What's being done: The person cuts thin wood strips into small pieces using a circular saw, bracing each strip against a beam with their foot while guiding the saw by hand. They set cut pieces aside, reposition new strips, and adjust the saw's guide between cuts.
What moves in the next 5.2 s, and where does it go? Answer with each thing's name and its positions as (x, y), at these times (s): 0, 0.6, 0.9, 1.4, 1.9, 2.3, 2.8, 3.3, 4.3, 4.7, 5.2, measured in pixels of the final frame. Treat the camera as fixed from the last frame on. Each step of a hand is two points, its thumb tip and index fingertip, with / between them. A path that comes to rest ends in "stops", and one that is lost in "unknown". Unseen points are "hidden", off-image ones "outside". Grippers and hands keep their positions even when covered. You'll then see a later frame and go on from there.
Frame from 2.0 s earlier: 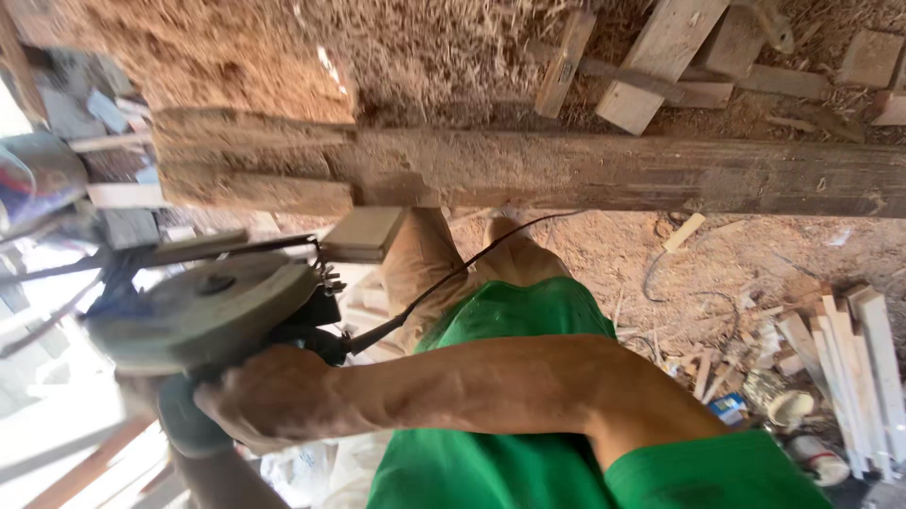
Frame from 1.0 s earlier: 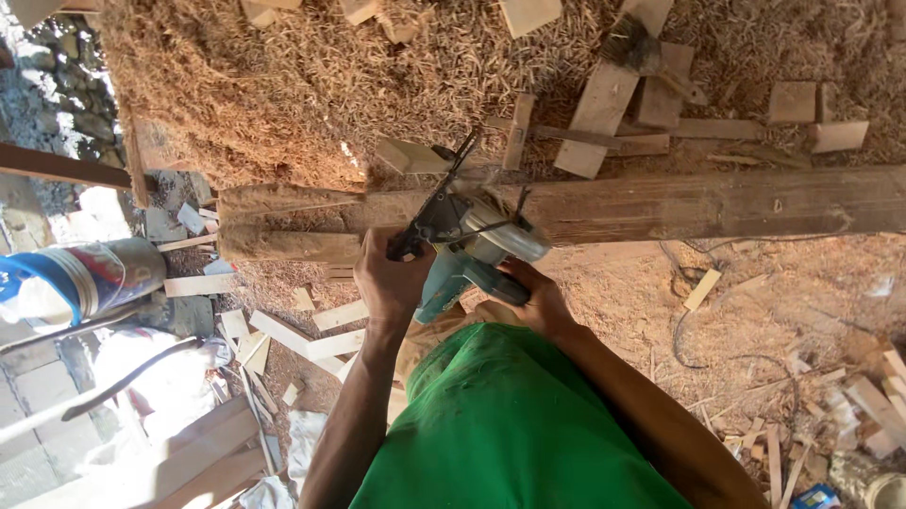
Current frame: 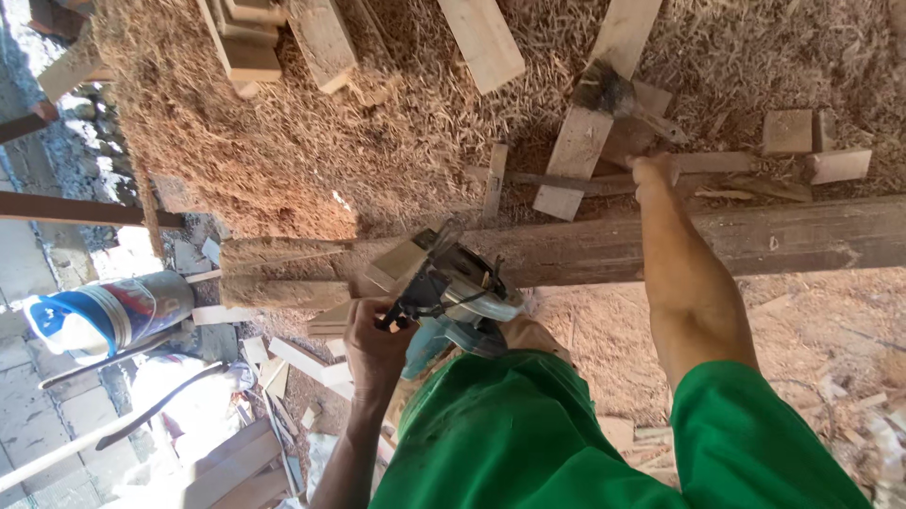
teal and silver circular saw with guide: (456, 300) (455, 306) (452, 302) (435, 306) (427, 314) (428, 316) (423, 309) (416, 304) (510, 309) (494, 292) (447, 277)
narrow wooden plank: (331, 320) (331, 320) (331, 320) (331, 320) (331, 320) (331, 320) (331, 320) (331, 320) (341, 320) (358, 381) (355, 449)
short wide wood block: (636, 122) (636, 122) (636, 135) (534, 237) (587, 184) (543, 215) (633, 147) (655, 133) stops
left hand: (411, 318)/(390, 310) (407, 320)/(388, 313) (411, 311)/(390, 306) (396, 306)/(377, 303) (393, 309)/(372, 307) (391, 313)/(371, 310) (392, 305)/(368, 307) (373, 285)/(355, 288) (336, 329)/(252, 346) (235, 460)/(231, 465) outside
right hand: (617, 140)/(662, 147) (606, 134)/(628, 152) (622, 123)/(623, 127) (533, 295)/(535, 258) (560, 268)/(561, 229) (531, 294)/(526, 257) (606, 224)/(612, 200) (435, 368)/(423, 326) (529, 346)/(530, 325) (511, 320)/(509, 305) (469, 300)/(466, 283)

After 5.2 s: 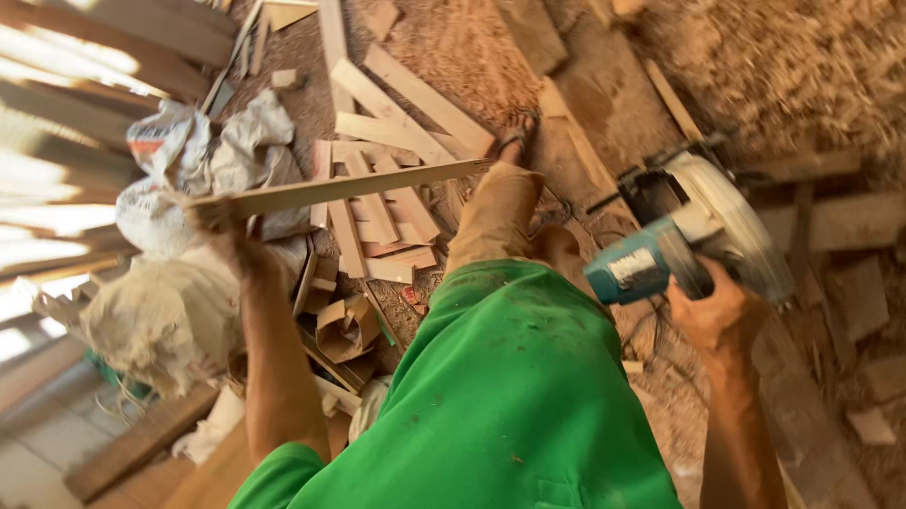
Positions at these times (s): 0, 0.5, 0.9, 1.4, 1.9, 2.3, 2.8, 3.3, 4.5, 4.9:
teal and silver circular saw with guide: (687, 233) (688, 215) (682, 209) (682, 206) (684, 220) (687, 227) (690, 229) (697, 231) (669, 241) (583, 223)
narrow wooden plank: (340, 188) (318, 90) (392, 46) stops
pale wooden plank: hidden hidden outside outside (584, 0) (300, 165) (556, 137) (569, 137) (536, 95) (536, 95)
left hand: (226, 192)/(194, 189) (388, 152)/(353, 92) outside outside outside (183, 203)/(100, 142) (547, 179)/(564, 150) (584, 150)/(618, 135) (541, 130)/(521, 83) (528, 144)/(508, 147)
right hand: (677, 274)/(694, 261) (679, 260)/(698, 241) (659, 260)/(690, 228) (664, 258)/(677, 225) (666, 260)/(687, 233) (667, 262)/(696, 233) (663, 269)/(690, 243) (658, 271)/(682, 245) (639, 313)/(667, 284) (565, 296)/(589, 250)

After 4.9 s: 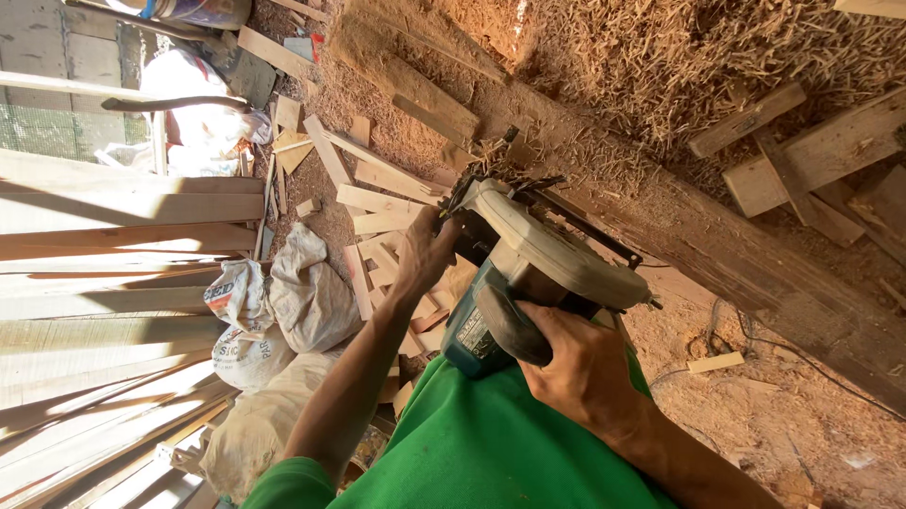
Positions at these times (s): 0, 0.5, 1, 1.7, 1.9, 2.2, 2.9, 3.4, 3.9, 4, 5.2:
teal and silver circular saw with guide: (527, 269) (531, 264) (516, 262) (494, 260) (488, 253) (483, 249) (468, 242) (457, 235) (451, 231) (451, 230) (436, 222)
left hand: (461, 215)/(453, 221) (451, 212)/(448, 217) (432, 208)/(433, 214) (412, 210)/(415, 221) (408, 206)/(412, 213) (401, 200)/(406, 206) (390, 195)/(394, 201) (380, 190)/(387, 194) (372, 187)/(379, 187) (372, 186)/(379, 186) (360, 180)/(367, 183)
right hand: (517, 349)/(517, 301) (508, 343)/(511, 302) (488, 340)/(489, 295) (472, 347)/(467, 305) (466, 339)/(459, 294) (455, 335)/(448, 287) (442, 328)/(435, 280) (430, 320)/(423, 275) (425, 314)/(416, 272) (425, 312)/(415, 271) (407, 303)/(400, 260)

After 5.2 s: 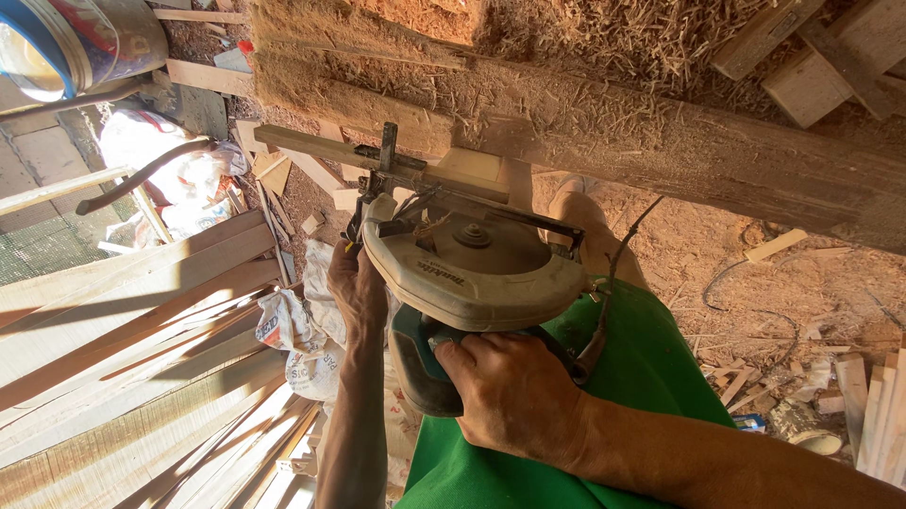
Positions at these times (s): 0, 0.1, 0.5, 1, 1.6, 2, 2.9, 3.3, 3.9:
teal and silver circular saw with guide: (467, 273) (466, 271) (465, 268) (459, 268) (390, 244) (299, 284) (803, 352) (760, 337) (743, 353)
pale wooden plank: (473, 167) (473, 167) (473, 167) (473, 167) (473, 167) (473, 167) (474, 150) (511, 226) (512, 238)
left hand: (367, 243)/(375, 240) (365, 241)/(374, 240) (364, 238)/(371, 243) (359, 236)/(367, 238) (300, 220)/(310, 216) (203, 287)/(212, 290) (489, 196)/(475, 184) (534, 345)/(485, 299) (540, 359)/(497, 320)
right hand: (471, 395)/(447, 352) (470, 395)/(445, 352) (468, 390)/(445, 345) (463, 393)/(440, 344) (385, 372)/(367, 325) (358, 417)/(322, 374) (780, 413)/(812, 398) (755, 407)/(782, 390) (733, 418)/(754, 404)

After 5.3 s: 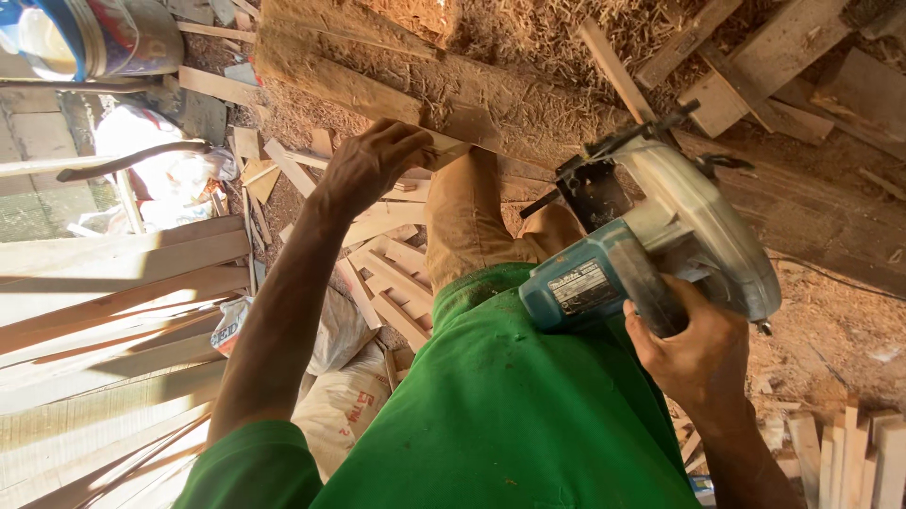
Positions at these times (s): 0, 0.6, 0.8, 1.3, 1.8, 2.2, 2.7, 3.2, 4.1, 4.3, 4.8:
teal and silver circular saw with guide: (654, 238) (513, 227) (506, 223) (485, 228) (451, 238) (451, 239) (460, 236) (469, 227) (646, 236) (705, 243) (714, 255)
left hand: (419, 160)/(433, 139) (429, 199)/(417, 198) (417, 193)/(411, 196) (394, 197)/(395, 199) (377, 212)/(374, 205) (381, 213)/(375, 203) (377, 205)/(380, 209) (384, 197)/(387, 200) (502, 223)/(490, 208) (483, 253)/(476, 242) (520, 243)/(506, 254)
right hand: (630, 304)/(648, 280) (507, 309)/(500, 260) (495, 314)/(484, 258) (477, 300)/(463, 263) (450, 297)/(444, 276) (452, 299)/(445, 279) (462, 301)/(452, 274) (474, 305)/(459, 264) (629, 308)/(643, 295) (682, 308)/(700, 291) (702, 332)/(720, 308)

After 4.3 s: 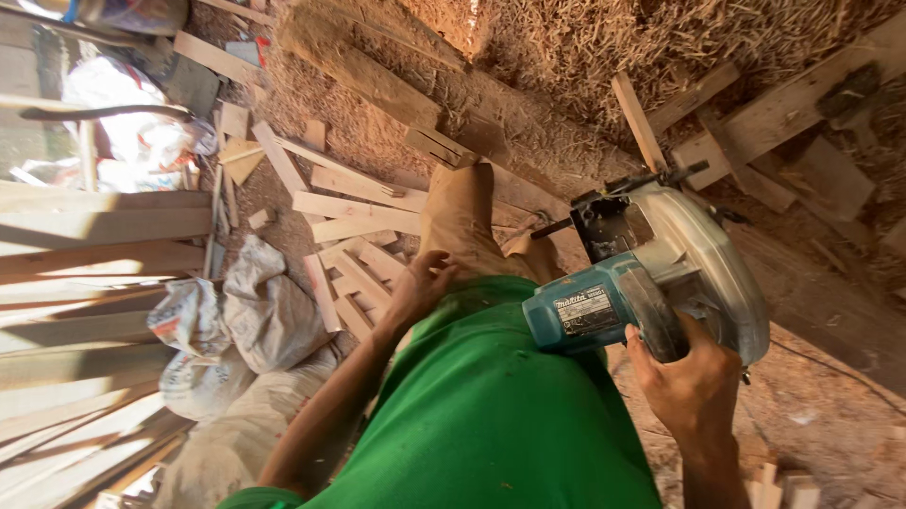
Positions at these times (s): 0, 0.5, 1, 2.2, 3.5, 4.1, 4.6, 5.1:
teal and silver circular saw with guide: (658, 276) (667, 289) (656, 252) (579, 107) stops
pale wooden plank: (442, 148) (442, 148) (442, 148) (442, 148) (436, 146) (459, 119) (448, 107) (447, 109)
cross-shaped wooden marking gauge: (695, 98) (695, 98) (695, 98) (695, 98) (727, 58) outside (430, 62) (425, 53)
left hand: (455, 260)/(449, 250) (492, 254)/(478, 263) (485, 204)/(474, 200) (453, 194)/(434, 184) (451, 136)/(419, 117) (492, 120)/(405, 82) (476, 103)/(407, 72) (479, 102)/(433, 65)
right hand: (633, 330)/(650, 316) (647, 356)/(666, 336) (645, 318)/(661, 291) (582, 155)/(589, 146) (718, 30)/(759, 36) outside/(646, 1) (461, 86)/(452, 47) (453, 83)/(447, 48)

